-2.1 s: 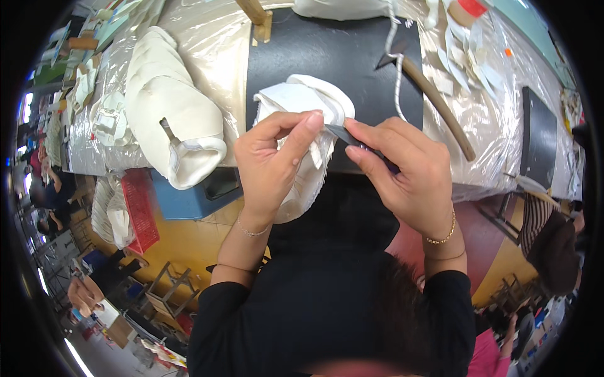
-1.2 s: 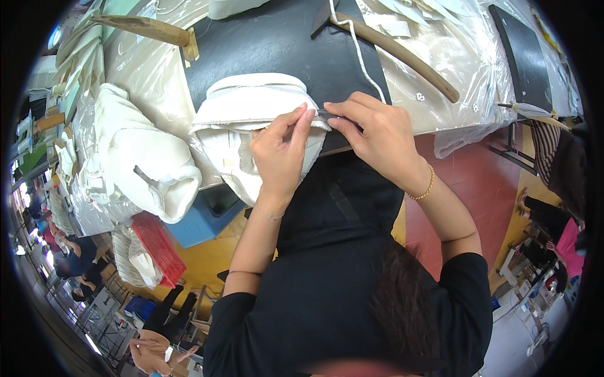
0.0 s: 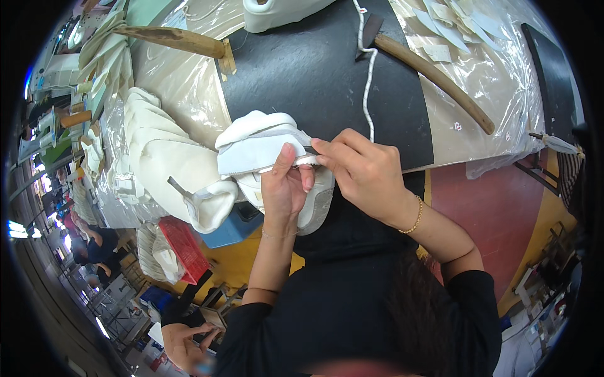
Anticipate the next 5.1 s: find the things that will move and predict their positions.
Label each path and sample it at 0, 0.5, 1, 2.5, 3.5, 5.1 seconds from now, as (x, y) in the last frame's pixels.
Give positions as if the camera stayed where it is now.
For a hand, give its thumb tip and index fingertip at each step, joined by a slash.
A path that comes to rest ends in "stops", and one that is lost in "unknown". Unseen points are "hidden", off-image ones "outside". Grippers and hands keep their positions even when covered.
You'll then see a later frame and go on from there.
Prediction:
white shoe upper: (269, 158) (270, 161) (275, 155) (291, 160) (267, 174) (292, 114)
purple-handled thread snips: (313, 151) (333, 151) hidden (432, 45) stops
white cord: (371, 66) (357, 61) (359, 62) outside stops
left hand: (282, 143)/(292, 133) (283, 140)/(296, 134) (308, 144)/(319, 148) (349, 206)/(342, 173) (282, 193)/(285, 182) (308, 159)/(303, 154)
right hand: (324, 158)/(319, 144) (321, 151)/(315, 136) (352, 166)/(327, 148) (385, 177)/(365, 121) (324, 204)/(336, 179) (297, 170)/(310, 139)

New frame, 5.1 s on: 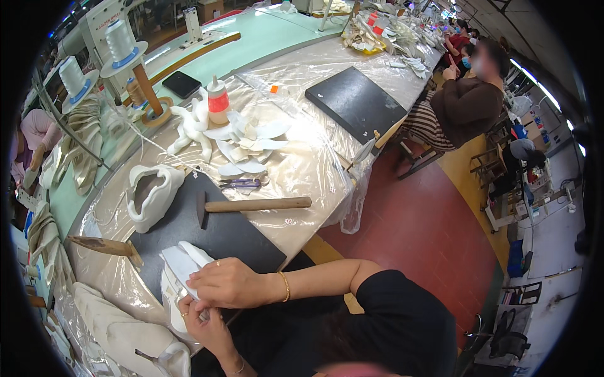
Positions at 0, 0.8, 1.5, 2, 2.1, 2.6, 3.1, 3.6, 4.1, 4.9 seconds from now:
left hand: (211, 302)/(207, 300) (214, 289)/(215, 290) (233, 287)/(227, 287) (233, 281)/(233, 286) (234, 280)/(233, 282) (222, 276)/(231, 283) (225, 278)/(226, 275) (204, 295)/(207, 291) (210, 296)/(214, 294) (220, 274)/(224, 280)
right hand: (202, 308)/(198, 288) (201, 279)/(210, 277) (217, 272)/(219, 266) (215, 272)/(224, 271) (215, 273)/(225, 269) (212, 271)/(222, 266) (213, 273)/(219, 265) (199, 298)/(204, 291) (205, 299)/(202, 284) (208, 261)/(214, 265)

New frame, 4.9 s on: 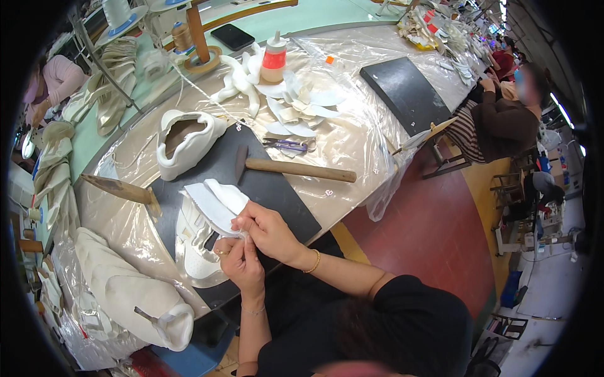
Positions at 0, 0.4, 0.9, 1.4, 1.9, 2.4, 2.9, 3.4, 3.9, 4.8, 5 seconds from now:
white shoe upper: (208, 224) (205, 225) (212, 234) (231, 245) (232, 263) (247, 268) (224, 255) (229, 260) (238, 257) (232, 276) (231, 277)
left hand: (248, 236)/(250, 243) (232, 242)/(239, 251) (247, 266)/(240, 271) (268, 286)/(260, 289) (276, 307)/(257, 307) (283, 323)/(266, 327) (260, 260)/(263, 262) (262, 250)/(275, 271) (300, 289)/(278, 285) (272, 330)/(255, 333) (270, 321)/(256, 323)
right hand: (238, 221)/(243, 226) (224, 236)/(228, 234) (244, 283)/(248, 250) (269, 296)/(290, 276) (257, 310)/(287, 309) (275, 322)/(310, 317) (240, 260)/(285, 259) (271, 277)/(294, 240) (276, 293)/(305, 274) (264, 335)/(298, 326) (267, 320)/(284, 326)

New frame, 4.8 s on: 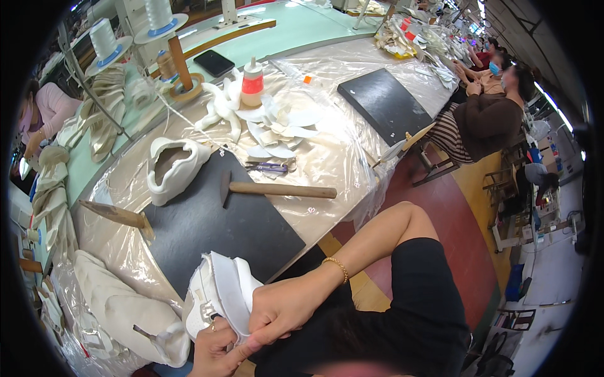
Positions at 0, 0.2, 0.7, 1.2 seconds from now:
white shoe upper: (220, 292) (219, 293) (202, 283) (218, 278)
left hand: (260, 342)/(246, 346) (258, 333)/(246, 336) (239, 290)/(242, 296) (258, 313)/(253, 303)
right hand: (252, 346)/(285, 338) (253, 331)/(272, 337) (214, 296)/(266, 284) (246, 333)/(266, 301)

